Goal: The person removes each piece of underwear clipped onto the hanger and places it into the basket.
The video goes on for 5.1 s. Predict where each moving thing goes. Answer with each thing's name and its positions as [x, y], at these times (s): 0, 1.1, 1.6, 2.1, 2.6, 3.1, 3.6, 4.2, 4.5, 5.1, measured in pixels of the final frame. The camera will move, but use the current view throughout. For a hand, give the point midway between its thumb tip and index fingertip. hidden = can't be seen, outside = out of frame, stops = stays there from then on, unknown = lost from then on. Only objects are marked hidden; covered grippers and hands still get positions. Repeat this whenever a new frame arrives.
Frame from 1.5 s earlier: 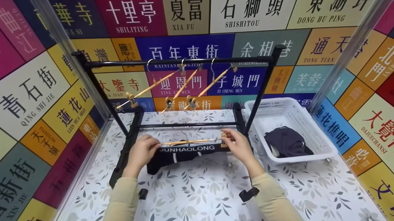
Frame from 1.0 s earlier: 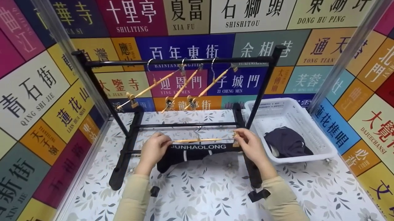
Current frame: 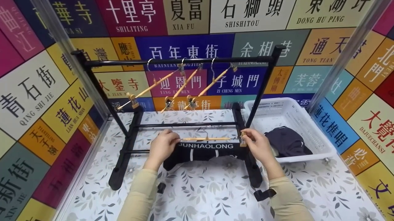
wooden clip hanger: [207, 139] [210, 140] [210, 138] [211, 138] [212, 138] [212, 139] [214, 140] [215, 142] [216, 143] [218, 145]
right hand: [245, 131] [246, 133] [245, 129] [246, 129] [247, 129] [236, 132] [232, 137] [233, 139] [234, 140] [235, 142]

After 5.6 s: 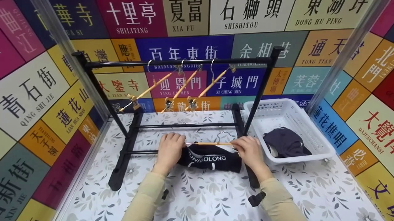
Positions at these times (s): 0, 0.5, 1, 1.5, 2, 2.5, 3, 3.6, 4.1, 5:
wooden clip hanger: [218, 144] [218, 142] [218, 140] [218, 141] [218, 142] [216, 144] [214, 145] [214, 147] [213, 147] [199, 143]
left hand: [187, 138] [188, 137] [189, 135] [188, 136] [189, 137] [199, 140] [201, 142] [196, 145] [195, 147] [182, 147]
right hand: [236, 140] [236, 138] [236, 137] [236, 138] [237, 139] [234, 140] [233, 141] [232, 142] [231, 142] [226, 147]

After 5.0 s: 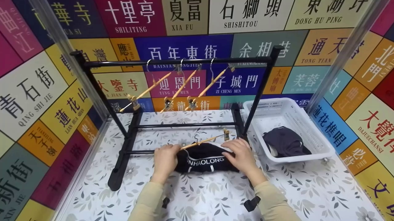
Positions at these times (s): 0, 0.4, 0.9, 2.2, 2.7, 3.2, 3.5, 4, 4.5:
black underwear with lettered waistband: [204, 158] [201, 158] [198, 158] [196, 160] [197, 161] [220, 156] [242, 146] [271, 126] [300, 114]
wooden clip hanger: [199, 143] [194, 144] [190, 144] [186, 147] [184, 147] [180, 147] [173, 146] [167, 146] [161, 147]
left hand: [182, 147] [177, 149] [176, 150] [173, 152] [170, 152] [165, 153] [158, 153] [151, 155] [147, 155]
right hand: [226, 146] [222, 151] [216, 158] [219, 160] [225, 149] [239, 133] [256, 123] [293, 104] [327, 89]

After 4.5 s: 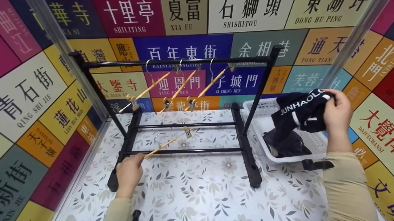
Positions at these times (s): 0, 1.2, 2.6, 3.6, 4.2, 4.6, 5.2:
black underwear with lettered waistband: [300, 114] [280, 138] [277, 135] stops
wooden clip hanger: [161, 147] [148, 142] [122, 122] [116, 85] [119, 83] [124, 86] [123, 86]
left hand: [146, 156] [134, 152] [109, 134] [101, 101] [106, 97] [112, 99] [116, 96]
right hand: [328, 89] [290, 124] [277, 141] stops

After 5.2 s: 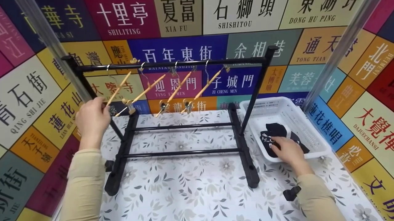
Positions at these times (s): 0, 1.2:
left hand: [112, 100] [133, 114]
right hand: [274, 138] [264, 135]

